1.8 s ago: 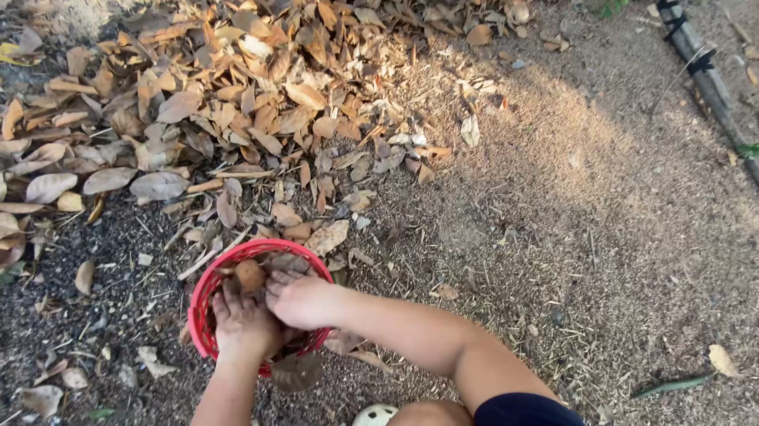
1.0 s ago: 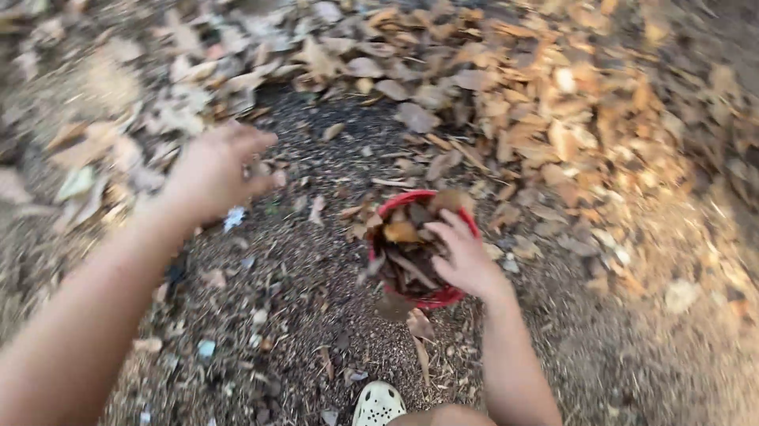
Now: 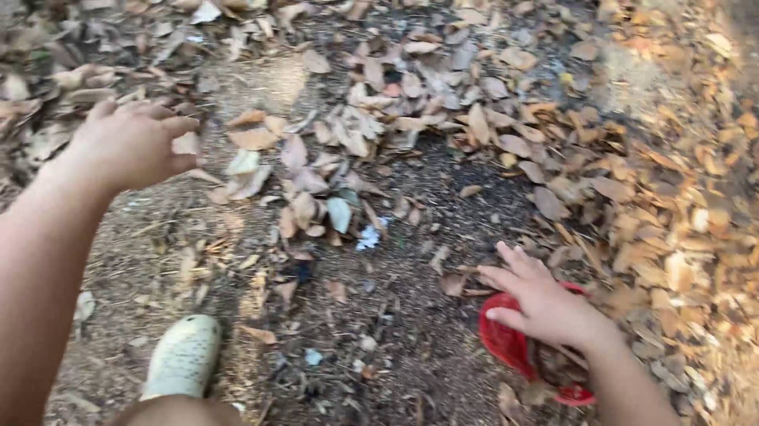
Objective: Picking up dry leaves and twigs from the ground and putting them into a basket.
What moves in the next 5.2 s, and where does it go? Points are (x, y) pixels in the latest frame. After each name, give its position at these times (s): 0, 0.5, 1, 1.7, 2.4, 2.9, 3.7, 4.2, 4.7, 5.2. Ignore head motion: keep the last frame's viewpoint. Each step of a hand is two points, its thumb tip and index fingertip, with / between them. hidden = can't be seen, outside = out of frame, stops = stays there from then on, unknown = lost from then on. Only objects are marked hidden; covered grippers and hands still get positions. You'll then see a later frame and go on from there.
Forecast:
pile of dry brown leaves: (296, 189) (296, 189) (296, 189) (296, 189) (272, 168) (260, 161) (260, 161) (289, 166) (291, 164) (299, 161)
left hand: (199, 166)/(191, 123) outside (152, 156)/(133, 157) outside (186, 169)/(188, 148) (156, 282)/(152, 241) (195, 152)/(168, 131) (269, 196)/(267, 157) (245, 229)/(255, 176) (246, 233)/(258, 184)
right hand: (491, 315)/(481, 265) (348, 209)/(357, 188) (309, 242)/(325, 227) (290, 202)/(303, 193) (183, 311)/(155, 293) (318, 190)/(324, 169) (358, 220)/(382, 205) (309, 224)/(326, 230) (411, 246)/(438, 255) (350, 167)/(368, 176)

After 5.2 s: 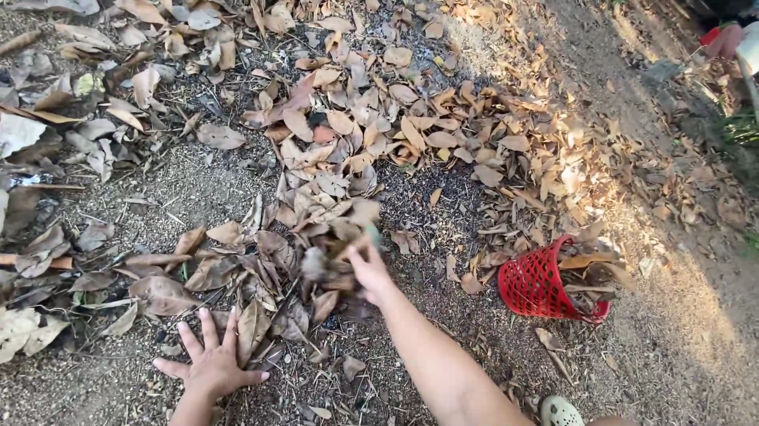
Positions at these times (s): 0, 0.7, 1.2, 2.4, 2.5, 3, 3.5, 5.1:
pile of dry brown leaves: (279, 266) (273, 256) (273, 258) (273, 258) (273, 258) (263, 262) (282, 256) (326, 197)
left hand: (265, 382)/(231, 317) (262, 378)/(229, 313) (268, 373)/(232, 310) (255, 378)/(222, 316) (273, 375)/(232, 313) (227, 340)/(216, 322) (215, 306)/(178, 240) unknown
right hand: (348, 244)/(358, 240) (295, 295)/(311, 276) (347, 387)/(316, 364) (313, 319)/(316, 284) (319, 302)/(324, 273) (394, 226)/(389, 198) (478, 235)/(471, 210) (380, 235)/(355, 232)

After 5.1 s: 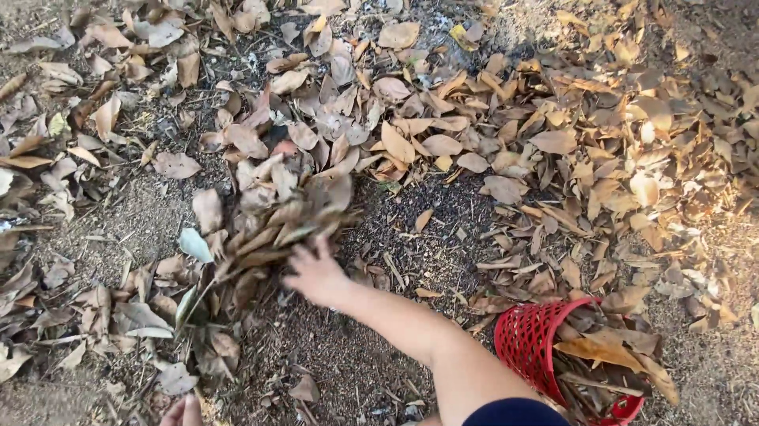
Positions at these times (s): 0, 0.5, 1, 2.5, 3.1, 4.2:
pile of dry brown leaves: (261, 243) (267, 216) stops
blue-white scrap of wrapper: hidden (334, 279) (372, 246) stops
right hand: (315, 290)/(288, 284) (306, 342)/(269, 327) (317, 365)/(287, 345) (368, 261)/(383, 226) (355, 152)/(384, 123) (351, 193)/(367, 180)

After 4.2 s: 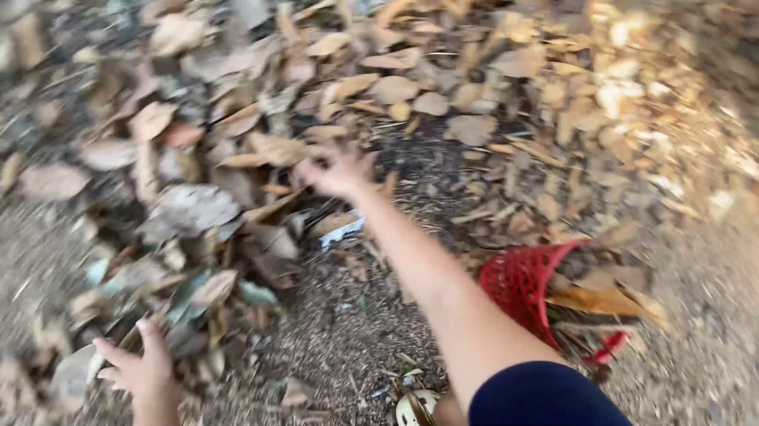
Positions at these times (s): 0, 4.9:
right hand: (299, 169)/(314, 147) (568, 248)/(579, 232)

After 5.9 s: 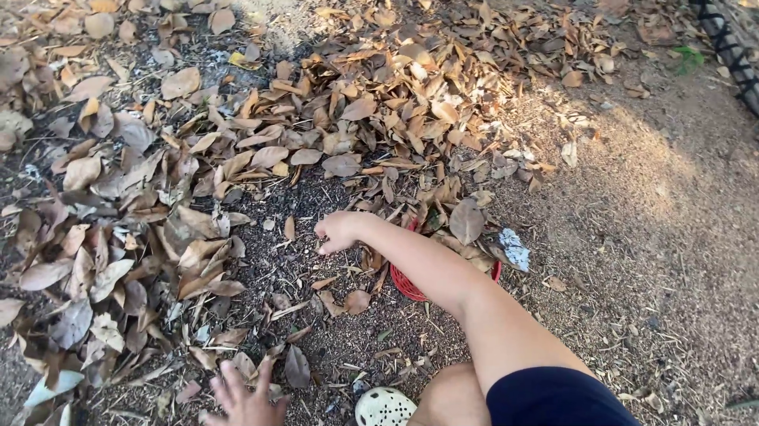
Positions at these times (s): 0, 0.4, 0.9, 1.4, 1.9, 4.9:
small handful of dry leaves: (241, 364) (242, 383) (263, 336) (267, 364) (270, 340) hidden
left hand: (292, 400)/(265, 357) (259, 395)/(263, 384) (264, 353)/(249, 336) (254, 368)/(256, 353) (250, 369)/(246, 358) outside
right hand: (322, 255)/(321, 237) (323, 266)/(322, 249) (281, 347)/(250, 305) (268, 365)/(245, 342) (262, 335)/(260, 333) (179, 294)/(152, 277)

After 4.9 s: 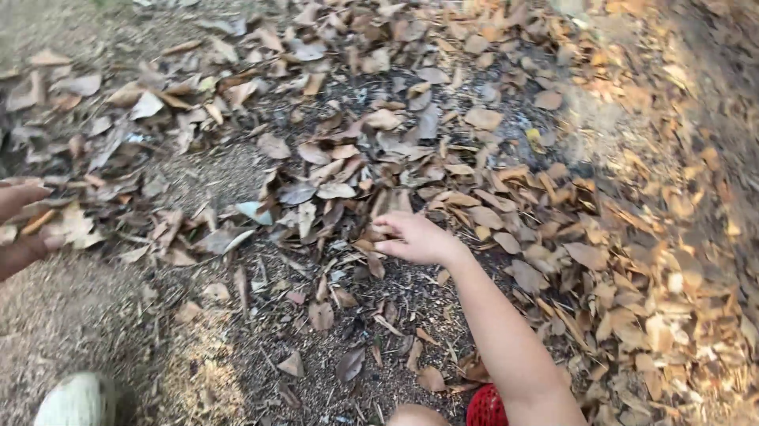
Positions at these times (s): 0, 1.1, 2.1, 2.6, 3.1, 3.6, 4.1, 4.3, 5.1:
long thin twig: hidden hidden outside (33, 242) (118, 174) (85, 172) (48, 166) hidden hidden
bunch of large dry leaves: (119, 219) (119, 219) (119, 219) (47, 214) outside outside outside (27, 217) (27, 217)
left hand: (62, 235)/(43, 190) outside outside outside outside outside outside outside outside/(4, 199)
right hand: (377, 251)/(373, 223) (141, 228)/(152, 207) (99, 253)/(116, 236) (13, 264)/(16, 232) (126, 205)/(136, 208) (101, 214)/(110, 218) (70, 216)/(80, 224) (164, 199)/(168, 207) (125, 272)/(141, 283)

